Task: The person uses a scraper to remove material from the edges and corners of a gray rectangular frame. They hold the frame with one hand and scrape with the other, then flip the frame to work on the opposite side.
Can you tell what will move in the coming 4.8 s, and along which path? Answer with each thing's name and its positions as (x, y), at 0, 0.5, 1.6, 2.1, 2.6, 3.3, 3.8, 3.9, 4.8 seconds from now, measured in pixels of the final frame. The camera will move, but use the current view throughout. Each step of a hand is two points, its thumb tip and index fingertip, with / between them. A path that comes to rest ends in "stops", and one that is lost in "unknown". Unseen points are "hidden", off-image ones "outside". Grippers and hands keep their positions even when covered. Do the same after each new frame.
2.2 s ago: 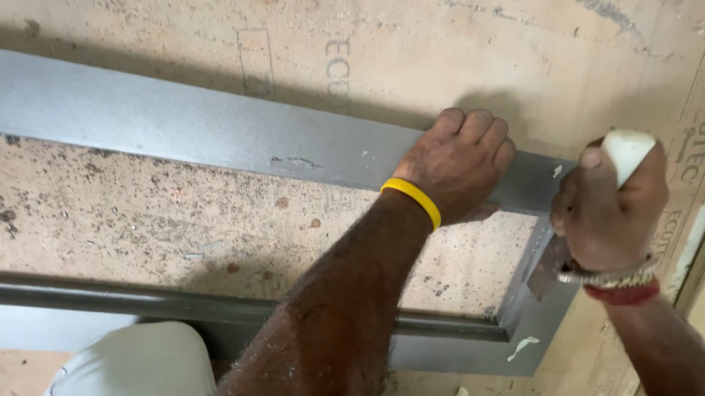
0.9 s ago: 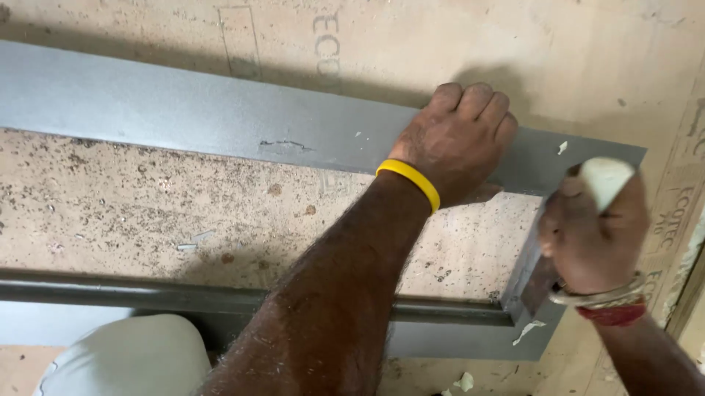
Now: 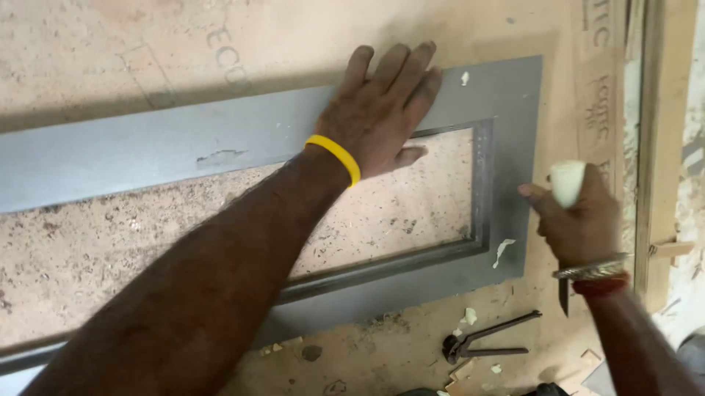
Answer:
chisel scraper with white handle: (566, 225) (559, 247) (495, 134) (459, 128) (451, 142) (460, 141) (466, 143) (467, 138) (471, 160)
gray rectangular frame: (226, 134) (255, 120) (161, 104) (188, 116) (185, 109) (190, 106) (193, 114) (194, 118) (202, 122)
left hand: (419, 151)/(431, 68) (490, 222)/(536, 195) (345, 123)/(305, 31) (334, 125)/(300, 55) (333, 124)/(302, 52) (338, 122)/(305, 48) (337, 125)/(306, 54) (336, 128)/(307, 57) (339, 127)/(310, 51)
right hand: (528, 187)/(556, 184) (542, 205)/(559, 204) (473, 84)/(479, 88) (440, 79)/(450, 101) (421, 114)/(437, 128) (428, 109)/(445, 119) (440, 100)/(455, 122) (448, 91)/(462, 116) (448, 112)/(460, 128)

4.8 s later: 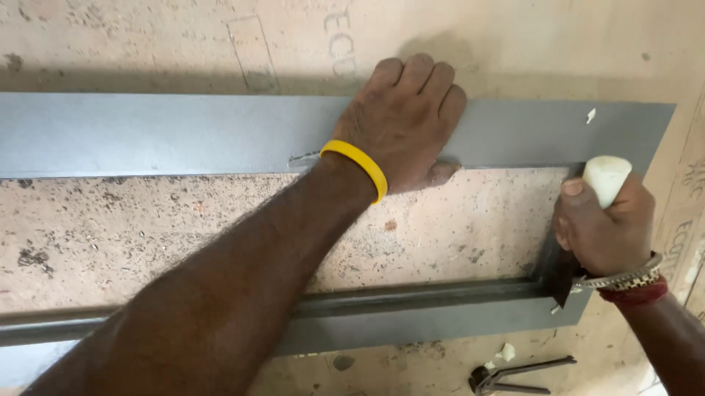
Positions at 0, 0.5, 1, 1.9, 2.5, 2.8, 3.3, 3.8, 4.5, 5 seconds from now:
chisel scraper with white handle: (586, 220) (674, 246) (594, 272) (676, 310) (349, 221) (304, 174) (345, 152) (436, 153) (478, 150) (482, 153)
gray rectangular frame: (297, 132) (294, 124) (298, 118) (327, 87) stops
left hand: (449, 163)/(440, 85) (450, 159)/(442, 86) (459, 158)/(447, 82) (458, 222)/(428, 209) (307, 284)/(324, 233) (260, 217)/(271, 177) (307, 190)/(315, 167) (402, 193)/(397, 176) (462, 185)/(453, 171) (459, 186)/(454, 167)
right hand: (572, 167)/(574, 183) (663, 191)/(657, 216) (567, 265)/(607, 252) outside/(667, 362) (330, 216)/(322, 192) (289, 184)/(329, 156) (312, 168)/(355, 139) (397, 168)/(434, 135) (438, 163)/(465, 133) (448, 165)/(476, 135)

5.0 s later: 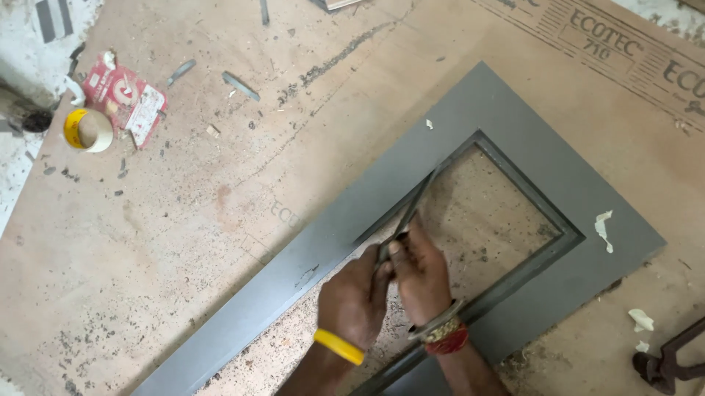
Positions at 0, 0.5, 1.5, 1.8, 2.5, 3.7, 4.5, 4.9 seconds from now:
chisel scraper with white handle: (401, 225) (414, 219) (470, 278) (434, 269) (388, 246) outside hidden hidden
gray rectangular frame: (303, 260) (303, 260) (258, 289) (271, 277) (228, 327) outside outside outside
left hand: (383, 270)/(379, 256) (404, 253)/(396, 233) (316, 262)/(301, 223) (268, 306)/(260, 272) outside outside outside outside
right hand: (390, 249)/(400, 210) (410, 229)/(419, 192) (461, 269)/(456, 249) (437, 312)/(428, 266) (392, 262)/(387, 238) outside unknown

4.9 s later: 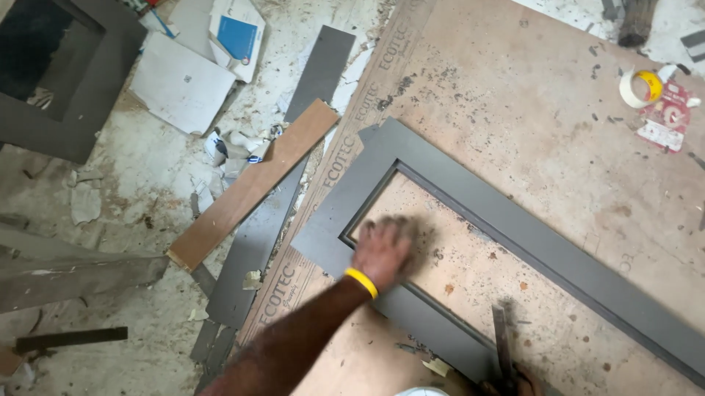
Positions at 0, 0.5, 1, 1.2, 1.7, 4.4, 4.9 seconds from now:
chisel scraper with white handle: hidden outside outside (491, 387) (477, 370) (430, 329) (410, 334)
gray rectangular frame: (540, 242) (555, 267) (602, 293) (611, 300) (603, 307) (559, 258) (559, 258)
left hand: (397, 252)/(407, 225) (392, 216)/(373, 175) (427, 295)/(434, 229) (426, 306)/(441, 233) (423, 308)/(448, 244) (439, 309)/(422, 310) (442, 294)/(429, 290)

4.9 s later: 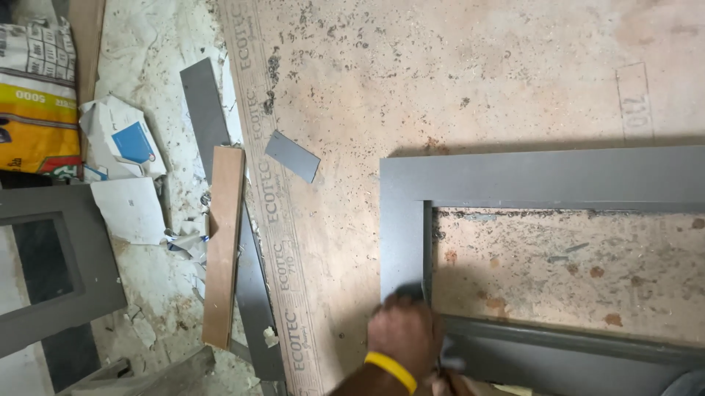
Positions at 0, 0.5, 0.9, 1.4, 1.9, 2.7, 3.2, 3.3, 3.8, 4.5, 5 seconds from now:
chisel scraper with white handle: (437, 363) (437, 335) (439, 332) (446, 313) (443, 298) (496, 316) (479, 345) (473, 346) (448, 359) (453, 320) (491, 312)
gray rectangular frame: (551, 179) (551, 179) (551, 179) (551, 179) (551, 179) (551, 179) (579, 192) (581, 195) (584, 202) (574, 206) (573, 202)
left hand: (435, 312)/(420, 312) (439, 288)/(419, 294) (438, 275)/(423, 285) (445, 256)/(420, 272) (436, 247)/(417, 255) (407, 285)/(406, 272) (405, 274)/(412, 259) (405, 258)/(414, 242) (411, 314)/(393, 202) (413, 317)/(393, 210) (412, 313)/(397, 207)
right hand: (440, 352)/(430, 353) (437, 352)/(428, 355) (442, 343)/(431, 344) (444, 322)/(434, 327) (443, 304)/(431, 318) (494, 329)/(474, 327) (473, 368)/(468, 347) (468, 368)/(460, 340) (452, 386)/(455, 350) (449, 351)/(451, 307) (487, 344)/(487, 299)

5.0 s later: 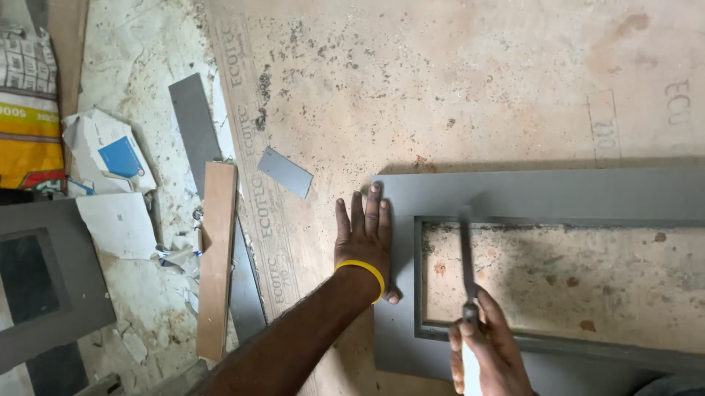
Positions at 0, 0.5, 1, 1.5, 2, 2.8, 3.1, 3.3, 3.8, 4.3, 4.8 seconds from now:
chisel scraper with white handle: (469, 299) (509, 313) (608, 299) (449, 219) (443, 228) (476, 228) (468, 215) (457, 208) stops
gray rectangular frame: (545, 195) (556, 192) (553, 192) (558, 199) (552, 196) (568, 193) (591, 183) (599, 175) (598, 183) (578, 181) (566, 192)
left hand: (396, 301)/(382, 199) (395, 302)/(385, 200) (398, 303)/(387, 200) (407, 308)/(395, 207) (409, 303)/(398, 205) (412, 307)/(400, 208) (417, 303)/(397, 205) (422, 301)/(393, 204) (420, 301)/(394, 203) (410, 297)/(389, 201) (409, 299)/(393, 203)
right hand: (465, 330)/(466, 287) (533, 365)/(503, 324) (600, 279)/(610, 269) (458, 173)/(446, 177) (456, 170)/(443, 179) (513, 165)/(491, 181) (492, 155)/(485, 151) (467, 150)/(468, 139) (457, 160)/(461, 147) (463, 153)/(468, 139) (470, 149)/(475, 136)

